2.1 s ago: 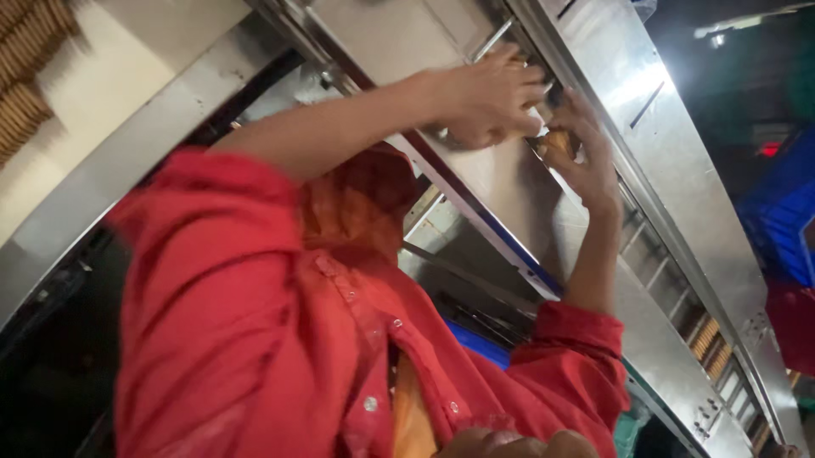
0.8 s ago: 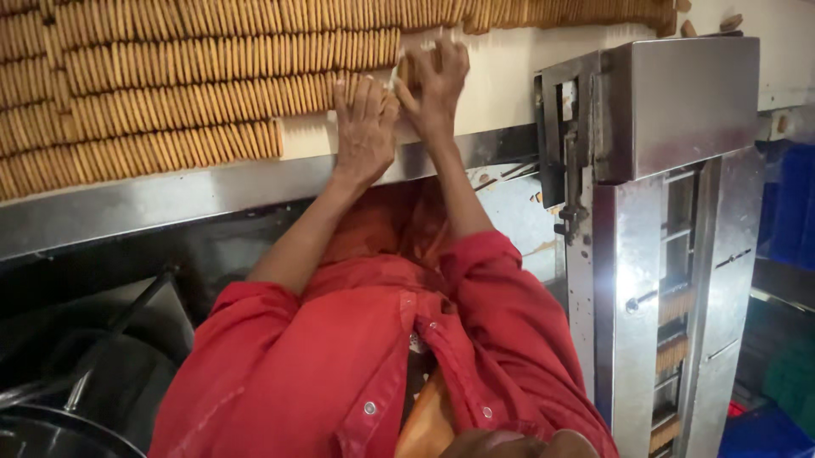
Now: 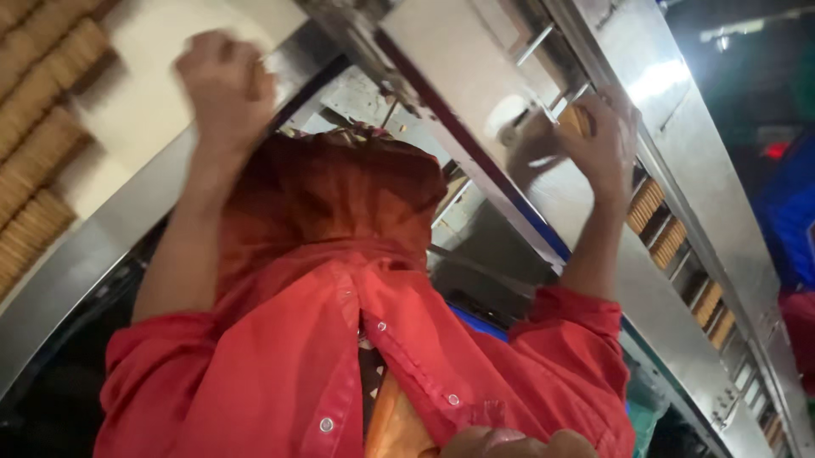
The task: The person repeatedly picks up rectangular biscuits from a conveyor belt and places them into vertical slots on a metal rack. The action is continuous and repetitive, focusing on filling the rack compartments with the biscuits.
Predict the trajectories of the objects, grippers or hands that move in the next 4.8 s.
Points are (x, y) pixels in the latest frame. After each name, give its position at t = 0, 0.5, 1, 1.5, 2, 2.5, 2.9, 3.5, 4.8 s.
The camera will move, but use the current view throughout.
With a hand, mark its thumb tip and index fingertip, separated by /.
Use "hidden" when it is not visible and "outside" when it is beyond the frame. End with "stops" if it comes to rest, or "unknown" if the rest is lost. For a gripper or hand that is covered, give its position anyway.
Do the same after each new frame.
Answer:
stack of biscuits: (257, 80) (540, 71) hidden hidden hidden hidden hidden hidden hidden
stack of biscuits: hidden hidden hidden (57, 4) (109, 50) (536, 88) (578, 83) hidden hidden
stack of biscuits: hidden hidden hidden outside (19, 230) (221, 70) (565, 30) hidden hidden
left hand: (261, 74)/(260, 56) (537, 131)/(544, 126) (288, 150)/(277, 79) (63, 194)/(17, 165) (105, 223)/(76, 201) (237, 81)/(226, 59) (542, 75)/(569, 70) (97, 168)/(32, 162) (476, 68)/(511, 54)
right hand: (558, 133)/(572, 105) (627, 111)/(681, 73) (626, 94)/(626, 90) (76, 63)/outside (101, 66)/(93, 27) (513, 112)/(525, 68) (577, 108)/(640, 30) (293, 120)/(285, 101) (526, 97)/(529, 45)

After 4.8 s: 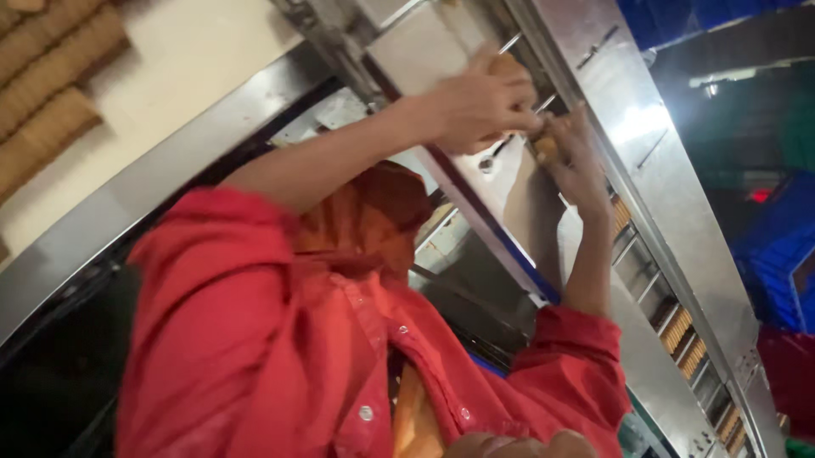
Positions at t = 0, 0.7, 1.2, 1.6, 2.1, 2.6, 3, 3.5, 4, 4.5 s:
stack of biscuits: (550, 146) (652, 302) hidden hidden hidden hidden hidden hidden hidden hidden
stack of biscuits: (503, 74) (635, 263) hidden hidden hidden hidden hidden hidden hidden hidden
stack of biscuits: hidden hidden (157, 15) (178, 49) (495, 56) (652, 133) (652, 133) (652, 133) hidden hidden
stack of biscuits: hidden hidden (97, 92) (99, 98) (123, 98) (514, 87) (533, 110) (610, 214) hidden hidden
stack of biscuits: hidden hidden hidden hidden hidden hidden hidden hidden (89, 89) (175, 79)
stack of biscuits: hidden hidden hidden hidden hidden hidden hidden hidden (13, 186) (35, 208)
left hand: (501, 135)/(532, 126) (251, 33)/outside (173, 115)/(159, 90) (181, 117)/(173, 97) (187, 115)/(186, 99) (500, 154)/(523, 142) (519, 170)/(535, 163) (287, 186)/(296, 126) (78, 168)/(47, 137) (131, 207)/(105, 187)
right hand: (543, 158)/(549, 115) (493, 116)/(490, 107) (142, 55)/(128, 8) (187, 71)/(185, 40) (499, 83)/(507, 48) (638, 160)/(649, 145) (623, 183)/(628, 174) (569, 97)/(568, 87) (133, 68)/(89, 6) (166, 107)/(166, 52)

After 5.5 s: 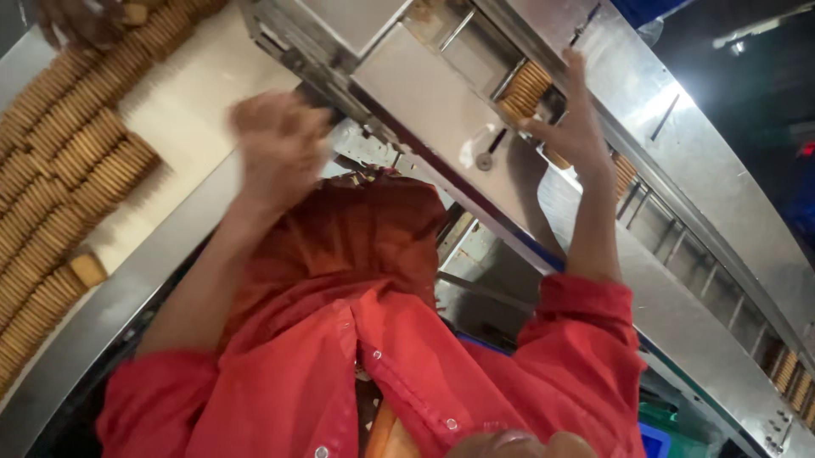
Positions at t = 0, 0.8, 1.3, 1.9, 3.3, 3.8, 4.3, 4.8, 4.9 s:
stack of biscuits: (298, 122) (581, 135) (581, 135) hidden hidden hidden hidden hidden hidden
stack of biscuits: hidden hidden hidden (227, 158) (584, 136) hidden hidden hidden hidden
stack of biscuits: hidden hidden (105, 242) (65, 268) (553, 91) hidden hidden hidden hidden
stack of biscuits: hidden hidden hidden hidden hidden hidden (166, 123) (148, 119) (144, 115)
left hand: (319, 140)/(318, 124) (521, 148)/(547, 121) (274, 176)/(222, 133) (142, 243)/(119, 232) (551, 141)/(564, 129) (309, 177)/(321, 133) (122, 228)/(34, 203) (107, 244)/(77, 237) (112, 242)/(81, 237)
right hand: (530, 122)/(573, 50) (622, 113)/(627, 102) (374, 156)/(365, 142) (216, 169)/(199, 145) (661, 164)/(673, 151) (624, 125)/(614, 123) (159, 128)/(160, 102) (168, 143)/(137, 109) (167, 136)/(136, 101)

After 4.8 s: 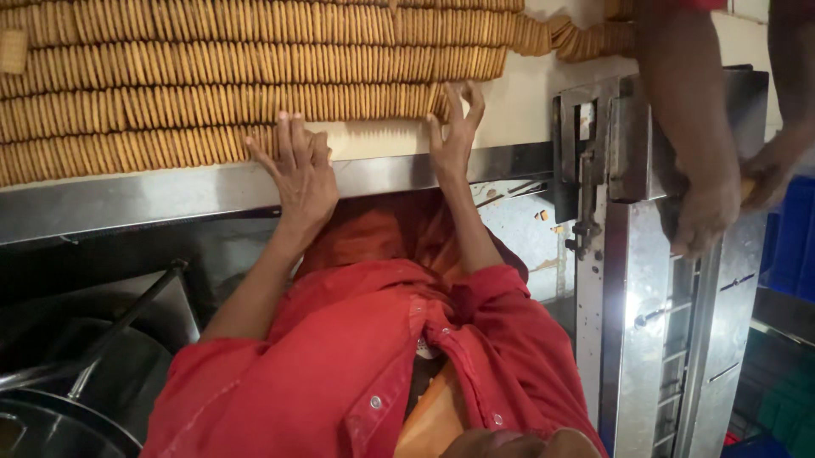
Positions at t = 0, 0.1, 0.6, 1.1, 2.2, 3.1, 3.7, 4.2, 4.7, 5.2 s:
stack of biscuits: (446, 100) (446, 96) (410, 122) (704, 254) outside hidden hidden hidden hidden hidden
stack of biscuits: (270, 141) (276, 139) (275, 138) (314, 137) (725, 388) hidden hidden hidden hidden hidden
stack of biscuits: hidden hidden hidden hidden hidden (494, 99) (687, 368) (709, 416) hidden hidden
stack of biscuits: hidden hidden hidden hidden hidden (395, 70) (591, 157) (721, 273) (703, 359) hidden
left hand: (328, 153)/(322, 134) (333, 154)/(325, 137) (338, 170)/(335, 154) (368, 156)/(364, 143) (493, 103)/(478, 42) (416, 108)/(419, 88) (549, 154)/(570, 139) (676, 304)/(698, 309) (390, 104)/(364, 39) (337, 109)/(344, 81)
right hand: (429, 120)/(445, 86) (434, 114)/(446, 79) (391, 128)/(415, 93) (654, 242)/(697, 234) (579, 224)/(585, 209) (485, 107)/(488, 76) (669, 381)/(678, 365) (767, 419)/(763, 408) (526, 129)/(537, 111) (446, 45)/(480, 5)

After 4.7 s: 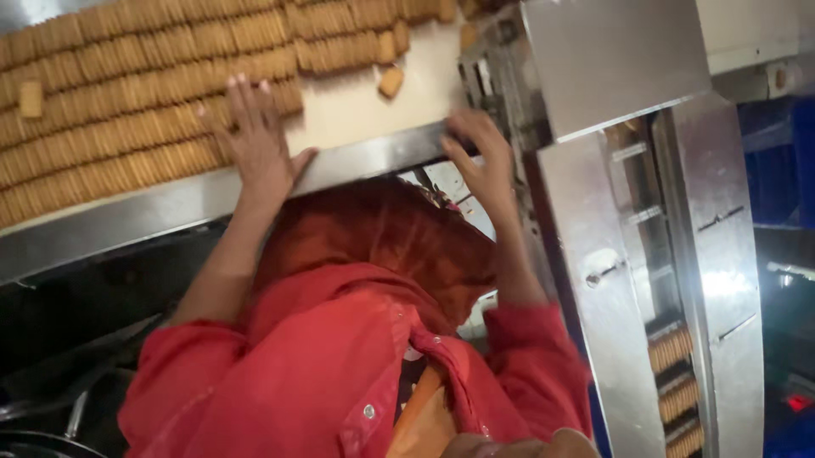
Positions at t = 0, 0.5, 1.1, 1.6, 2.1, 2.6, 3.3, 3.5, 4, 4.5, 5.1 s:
stack of biscuits: hidden (384, 56) (417, 101) (656, 287) (659, 348) (659, 348) hidden hidden hidden hidden hidden
stack of biscuits: hidden (202, 150) (233, 152) (685, 224) (682, 274) (682, 274) hidden hidden hidden hidden hidden
single rectangular biscuit: hidden hidden hidden (399, 100) (399, 100) (389, 67) hidden hidden hidden hidden hidden
stack of biscuits: hidden hidden hidden hidden hidden (279, 95) (319, 128) (316, 125) (324, 121) (589, 176) (666, 271)
stack of biscuits: hidden hidden hidden hidden hidden (337, 47) (350, 55) (354, 56) (460, 123) (646, 245) hidden
left hand: (315, 149)/(273, 95) (263, 165)/(263, 137) (287, 186)/(285, 166) (638, 268)/(677, 270) (521, 199)/(547, 192) (316, 118)/(316, 90) (352, 165)/(354, 145) (352, 159)/(354, 144) (360, 157)/(359, 143) (571, 231)/(583, 225) (540, 232)/(578, 212)
right hand: (450, 147)/(456, 128) (364, 82)/(386, 39) (402, 123)/(412, 86) (634, 295)/(678, 264) (611, 255)/(619, 244) (381, 82)/(390, 47) (330, 88)/(356, 43) (329, 78)/(340, 41) (442, 148)/(453, 116) (652, 268)/(724, 246) (706, 236)/(708, 232)

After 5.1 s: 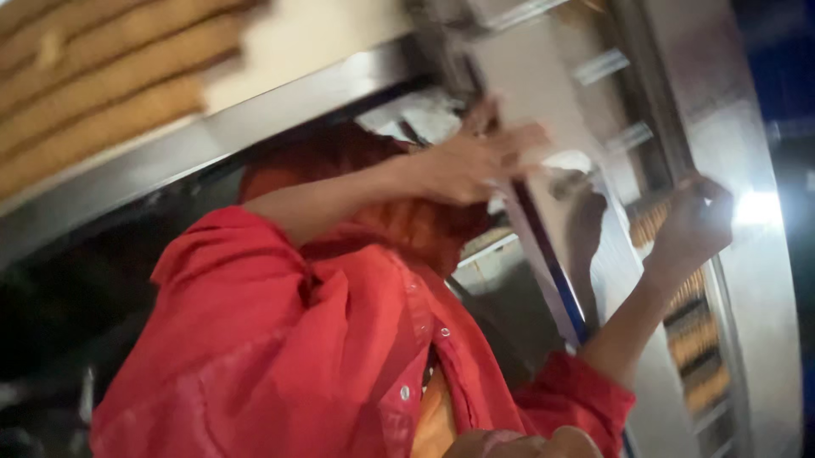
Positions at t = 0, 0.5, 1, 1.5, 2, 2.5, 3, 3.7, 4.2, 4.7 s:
stack of biscuits: hidden (245, 24) (328, 53) (626, 182) (650, 247) (650, 247) hidden hidden hidden hidden
stack of biscuits: hidden (177, 85) (198, 88) (539, 85) (642, 175) (642, 175) hidden hidden hidden hidden
stack of biscuits: hidden hidden hidden hidden hidden outside (290, 1) (573, 87) (566, 169) hidden
stack of biscuits: hidden hidden hidden hidden hidden (189, 45) (193, 50) (217, 52) (237, 77) (245, 66)
stack of biscuits: hidden hidden hidden hidden hidden hidden hidden hidden outside (346, 31)
left hand: (509, 192)/(545, 166) (237, 103)/(220, 79) (251, 129)/(251, 102) (534, 155)/(550, 150) (577, 204)/(604, 205) (215, 46)/outside (227, 33)/(216, 10) (271, 57)/(261, 28) (287, 103)/(273, 77) (293, 104)/(289, 69)
right hand: (692, 181)/(694, 176) (232, 69)/(216, 19) (323, 66)/(325, 33) (667, 180)/(686, 160) (719, 154)/(720, 148) (263, 12)/outside (282, 12)/outside (553, 87)/(585, 47) outside (342, 48)/(347, 17)

